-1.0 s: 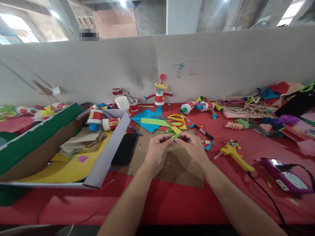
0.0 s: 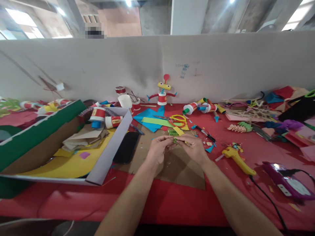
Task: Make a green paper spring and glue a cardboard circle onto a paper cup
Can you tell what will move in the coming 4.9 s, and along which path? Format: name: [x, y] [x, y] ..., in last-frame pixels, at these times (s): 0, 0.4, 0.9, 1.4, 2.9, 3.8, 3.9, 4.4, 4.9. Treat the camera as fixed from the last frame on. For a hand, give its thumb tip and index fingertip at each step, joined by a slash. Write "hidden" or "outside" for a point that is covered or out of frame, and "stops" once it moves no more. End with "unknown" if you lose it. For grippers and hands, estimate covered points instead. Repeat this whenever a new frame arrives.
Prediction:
small green folded paper spring: [175, 140] [176, 139] [176, 136] [175, 139] [171, 135] stops
yellow hot glue gun: [234, 155] [234, 155] [234, 155] [234, 155] [233, 153] [195, 148] [194, 148] [195, 151] [200, 152]
left hand: [176, 139]/[174, 139] [175, 138]/[174, 138] [178, 138]/[175, 135] [178, 142]/[174, 139] [169, 138]/[168, 135] stops
right hand: [178, 141]/[173, 139] [181, 143]/[172, 139] [178, 138]/[176, 134] [179, 140]/[175, 138] [236, 161]/[238, 155] [191, 158]/[188, 160] [189, 158]/[188, 159] [188, 160]/[188, 160] [195, 161]/[195, 160]

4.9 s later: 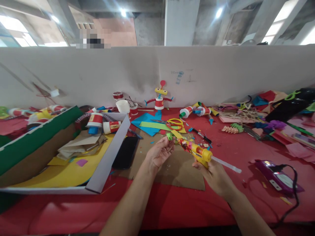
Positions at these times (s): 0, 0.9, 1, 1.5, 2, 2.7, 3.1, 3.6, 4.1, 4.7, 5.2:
small green folded paper spring: [169, 136] [170, 139] [172, 138] [175, 141] [176, 141] [175, 142] [174, 140] [176, 141] [176, 141] [175, 140] [177, 143]
yellow hot glue gun: [198, 153] [225, 154] stops
left hand: [169, 139]/[168, 139] [171, 139]/[170, 138] [173, 140]/[171, 139] [177, 142]/[175, 142] [176, 142]/[176, 140] [175, 143]/[175, 142] [174, 142]/[174, 140] [177, 143]/[177, 142] [177, 142]/[175, 141] [176, 142]/[176, 141] [178, 144]/[177, 144]
right hand: [195, 162]/[194, 161] [171, 143]/[170, 138] [173, 143]/[171, 139] [177, 144]/[176, 143] [178, 143]/[177, 143] [189, 140]/[187, 142] [189, 135]/[187, 141] [177, 141]/[176, 141] [181, 139]/[180, 140] [177, 143]/[176, 139] [178, 144]/[175, 140]

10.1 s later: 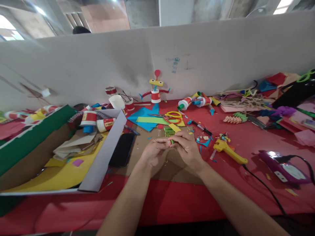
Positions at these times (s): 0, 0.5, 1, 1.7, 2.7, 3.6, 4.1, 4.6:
small green folded paper spring: [172, 142] [172, 141] [173, 138] [169, 138] [170, 140] [173, 134] stops
left hand: [173, 145]/[172, 143] [172, 142]/[173, 142] [174, 138]/[175, 139] [169, 140]/[174, 138] [172, 139]/[172, 138] [174, 139]/[174, 133] [172, 137]/[172, 133] [173, 138]/[171, 139]
right hand: [172, 143]/[167, 140] [171, 143]/[168, 140] [176, 140]/[169, 134] [173, 142]/[168, 134] [171, 143]/[168, 136] [176, 135]/[173, 132] [175, 137]/[175, 129] [175, 136]/[172, 133]

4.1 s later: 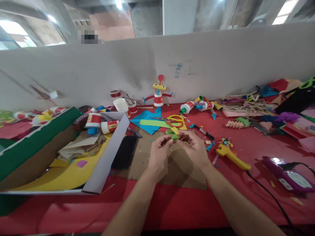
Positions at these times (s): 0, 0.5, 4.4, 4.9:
small green folded paper spring: [175, 138] [175, 139] [161, 140] [161, 140]
red and white paper cup: [111, 126] [111, 126] [111, 126] [104, 129]
left hand: [175, 140]/[175, 136] [176, 142]/[174, 142] [157, 137]/[158, 130] unknown
right hand: [178, 140]/[178, 132] [178, 140]/[175, 136] [152, 118]/[149, 118] [104, 130]/[94, 126]

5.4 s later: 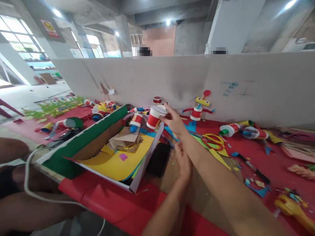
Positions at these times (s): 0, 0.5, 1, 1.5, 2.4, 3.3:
red and white paper cup: [154, 120] [177, 135] [179, 136] [180, 146] [232, 187] [238, 206]
red and white paper cup: [158, 109] [186, 127] [193, 111] [106, 153] stops
left hand: [186, 144]/[184, 140] [175, 136]/[169, 126] [174, 138]/[171, 133] [179, 139]/[187, 140] [234, 189]/[229, 161] unknown
right hand: [160, 116]/[161, 105] [186, 134]/[187, 119] [203, 106]/[203, 99] [166, 122]/[166, 115] [220, 191]/[229, 165] [226, 201]/[232, 181]

